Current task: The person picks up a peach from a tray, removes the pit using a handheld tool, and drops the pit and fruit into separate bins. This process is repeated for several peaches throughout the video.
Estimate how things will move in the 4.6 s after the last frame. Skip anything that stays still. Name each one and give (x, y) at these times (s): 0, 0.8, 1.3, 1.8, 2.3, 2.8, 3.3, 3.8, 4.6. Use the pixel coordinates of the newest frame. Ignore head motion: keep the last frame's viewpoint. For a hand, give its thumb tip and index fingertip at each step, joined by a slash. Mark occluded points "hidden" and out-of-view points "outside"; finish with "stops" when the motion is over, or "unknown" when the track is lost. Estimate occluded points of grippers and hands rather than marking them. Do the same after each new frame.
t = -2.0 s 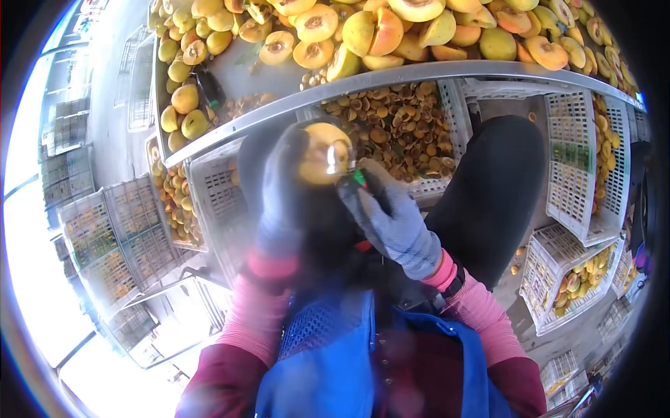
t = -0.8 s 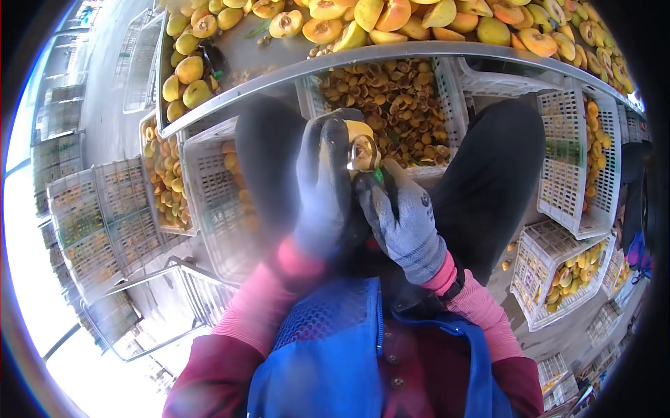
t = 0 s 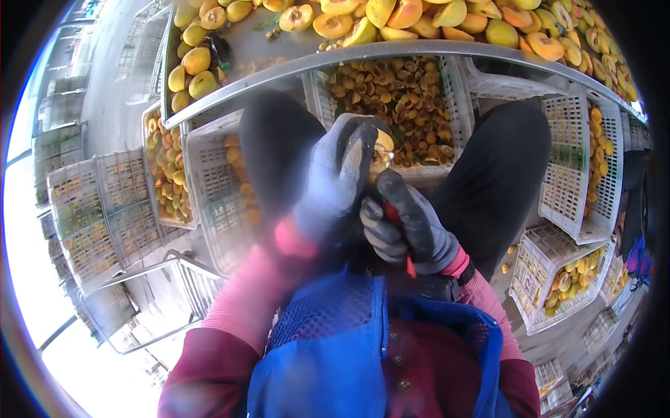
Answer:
red and green pitting tool: (385, 201) (381, 169) (416, 128) (379, 99) (380, 148) (368, 169) (373, 177) (373, 169) (382, 115)
yellow peach half: (296, 18) (296, 18) (292, 24) (334, 101) (339, 129) (359, 140) (368, 144) (259, 139) hidden
yellow peach half: hidden hidden (270, 21) (270, 21) (270, 21) (270, 21) (270, 21) (270, 21) (316, 89)
left hand: (368, 131)/(377, 129) (246, 77)/(226, 65) (303, 31)/(292, 12) (335, 118)/(320, 78) (341, 146)/(319, 104) (351, 144)/(341, 122) (368, 140)/(365, 126) (244, 135)/(247, 126) (317, 66)/(315, 45)
right hand: (388, 176)/(371, 214) (387, 152)/(381, 178) (423, 108)/(387, 139) (352, 109)/(361, 101) (363, 163)/(373, 151) (360, 180)/(365, 162) (383, 160)/(379, 196) (380, 158)/(374, 180) (389, 124)/(375, 113)

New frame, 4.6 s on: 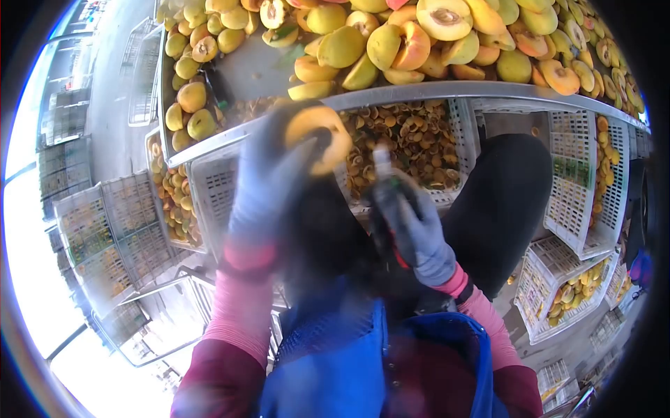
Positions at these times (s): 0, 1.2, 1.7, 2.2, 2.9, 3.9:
red and green pitting tool: (385, 180) (372, 247) (374, 264) (373, 215) (365, 196) (369, 224)
yellow peach half: (317, 139) (366, 189) (370, 208) hidden hidden hidden
yellow peach half: (311, 91) (311, 91) (311, 91) (311, 91) (345, 214) (358, 194)
left hand: (315, 138)/(312, 108) (347, 199)/(343, 179) (357, 229)/(361, 202) (303, 104)/(274, 99) (340, 199)/(334, 160) (320, 197)/(332, 177)
right hand: (392, 193)/(378, 175) (363, 256)/(373, 242) (386, 240)/(383, 286) (381, 195)/(365, 224) (356, 214)/(354, 193) (365, 238)/(373, 206)

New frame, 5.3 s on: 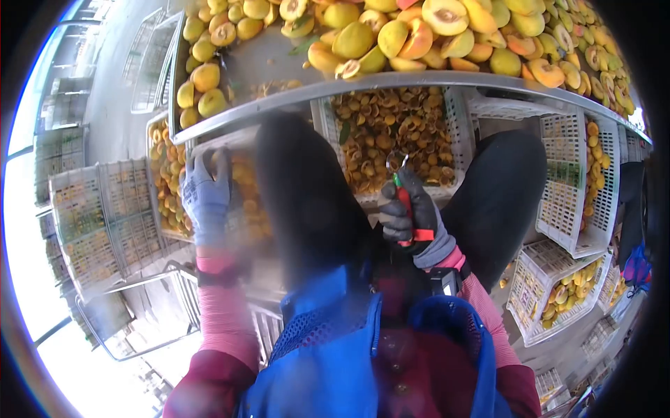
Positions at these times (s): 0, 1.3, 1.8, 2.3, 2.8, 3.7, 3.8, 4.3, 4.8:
red and green pitting tool: (399, 183) (376, 185) (413, 156) (378, 187) (382, 190) (393, 200) (380, 198) (382, 186) (384, 177)
yellow peach half: (325, 57) (365, 154) (383, 146) (363, 161) (370, 166) (328, 173) (259, 176) hidden hidden
peach pit: hidden (368, 163) (387, 150) (365, 169) (373, 172) (392, 170) (393, 164) hidden hidden
left hand: (225, 157)/(208, 151) (349, 150)/(346, 128) (366, 165)/(354, 136) (349, 156)/(348, 142) (363, 160)/(361, 144) (307, 159)/(320, 150) (251, 166)/(254, 150) unknown
right hand: (406, 172)/(395, 194) (371, 196)/(371, 175) (396, 172)/(395, 147) (374, 202)/(382, 171) (374, 206)/(381, 180) (400, 186)/(392, 218) (393, 183)/(382, 210) unknown

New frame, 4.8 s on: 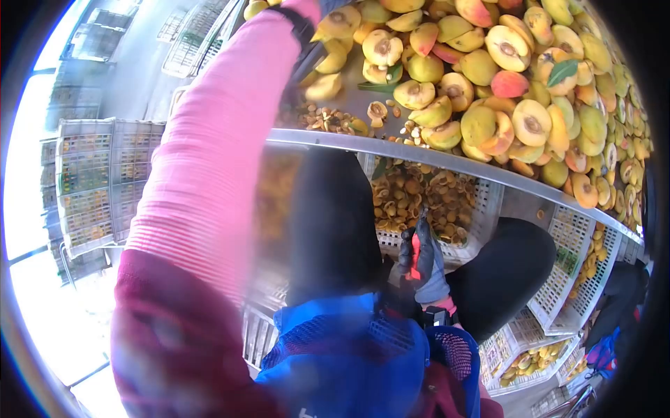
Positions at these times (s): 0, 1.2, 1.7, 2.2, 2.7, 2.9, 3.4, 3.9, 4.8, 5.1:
red and green pitting tool: (416, 242) (425, 259) (416, 280) (407, 297) (428, 274) (427, 266) (430, 252) (433, 239) (415, 282) (417, 277)
yellow peach half: hidden (406, 237) (411, 257) (417, 270) (380, 255) (258, 191) hidden hidden hidden hidden
peach half with leaf scrap: hidden (343, 126) (343, 126) (343, 126) (343, 126) (343, 126) (356, 107) (407, 231) (408, 250) (416, 255)
peach pit: hidden (401, 240) (409, 263) (403, 257) (398, 252) hidden hidden hidden hidden hidden
left hand: outside (399, 227)/(400, 205) (411, 253)/(405, 219) (414, 261)/(418, 243) (372, 244)/(374, 222) (264, 191)/(239, 170) (361, 117)/(339, 100) (400, 238)/(409, 210) (388, 246)/(407, 232) (400, 253)/(415, 235)
right hand: (425, 223)/(409, 238) (409, 272)/(413, 261) (407, 288)/(414, 275) (408, 287)/(393, 299) (437, 264)/(426, 293) (435, 254)/(422, 277) (441, 236)/(419, 249) (417, 250)/(423, 224) (409, 293)/(419, 271) (409, 287)/(422, 267)

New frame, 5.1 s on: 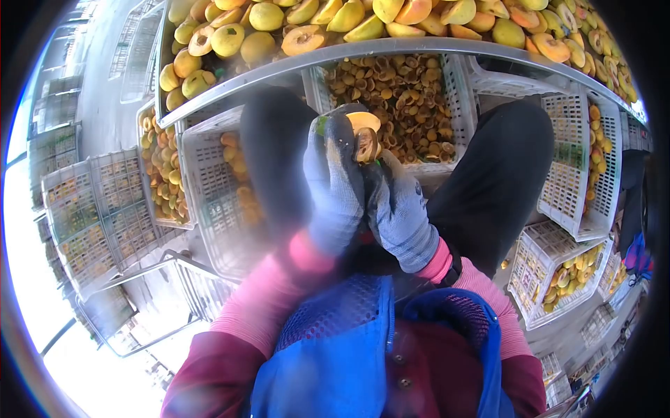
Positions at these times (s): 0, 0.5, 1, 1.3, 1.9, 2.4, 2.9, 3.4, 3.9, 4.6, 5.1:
red and green pitting tool: (377, 164) (382, 184) (396, 165) (382, 157) (408, 98) (388, 144) (391, 170) (391, 186) (394, 191) (396, 145) (404, 151)
peach half with leaf scrap: (361, 134) (383, 143) (205, 141) hidden hidden hidden hidden hidden hidden hidden hidden
yellow peach half: (304, 40) (304, 40) (304, 40) (303, 37) (342, 70) (371, 117) (375, 140) (381, 148) (353, 164) hidden hidden
peach pit: (365, 144) (379, 143) (389, 141) (372, 131) hidden hidden hidden hidden hidden hidden hidden
peach pit: hidden hidden hidden hidden hidden (371, 123) (382, 149) (377, 155) (379, 157) hidden hidden
left hand: (330, 127)/(349, 111) (379, 141)/(374, 108) (217, 135)/(199, 124) (301, 46)/(276, 38) (338, 72)/(329, 44) (351, 99)/(355, 93) (369, 127)/(375, 113) (377, 142)/(386, 128) (366, 171)/(353, 138) (276, 43)/(239, 38) (271, 30)/(243, 22)
right hand: (372, 179)/(379, 151) (396, 162)/(377, 209) (406, 152)/(391, 180) (388, 139)/(372, 167) (392, 105)/(380, 99) (376, 156)/(388, 142) (374, 189)/(385, 176) (396, 167)/(396, 206) (393, 170)/(398, 217) (390, 155)/(377, 155) (404, 144)/(386, 148)

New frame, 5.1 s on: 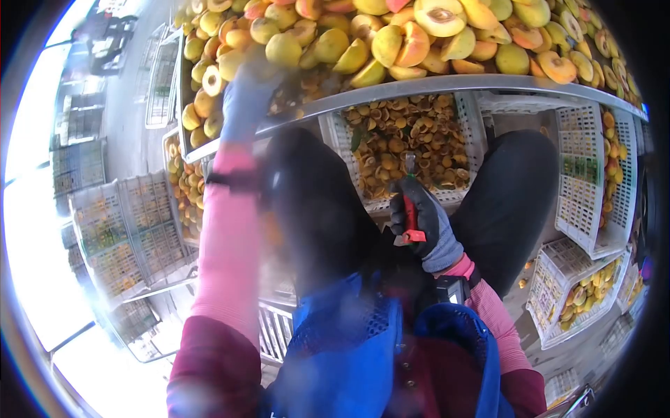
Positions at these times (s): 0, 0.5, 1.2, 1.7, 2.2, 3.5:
red and green pitting tool: (408, 193) (378, 202) (389, 214) (390, 240) (401, 241) (397, 165)
yellow peach half: hidden (359, 171) (375, 180) (378, 197) (365, 186) hidden
peach pit: hidden (362, 181) (379, 191) (381, 207) (379, 234) hidden
left hand: (280, 76)/(254, 67) (349, 176)/(349, 158) (377, 193)/(358, 157) (375, 190)/(382, 177) (338, 180)/(363, 165) (352, 157)/(357, 136)
right hand: (408, 189)/(393, 190) (374, 219)/(376, 192) (383, 226)/(388, 208) (395, 219)/(379, 257) (413, 223)/(411, 265) (385, 177)/(375, 168)

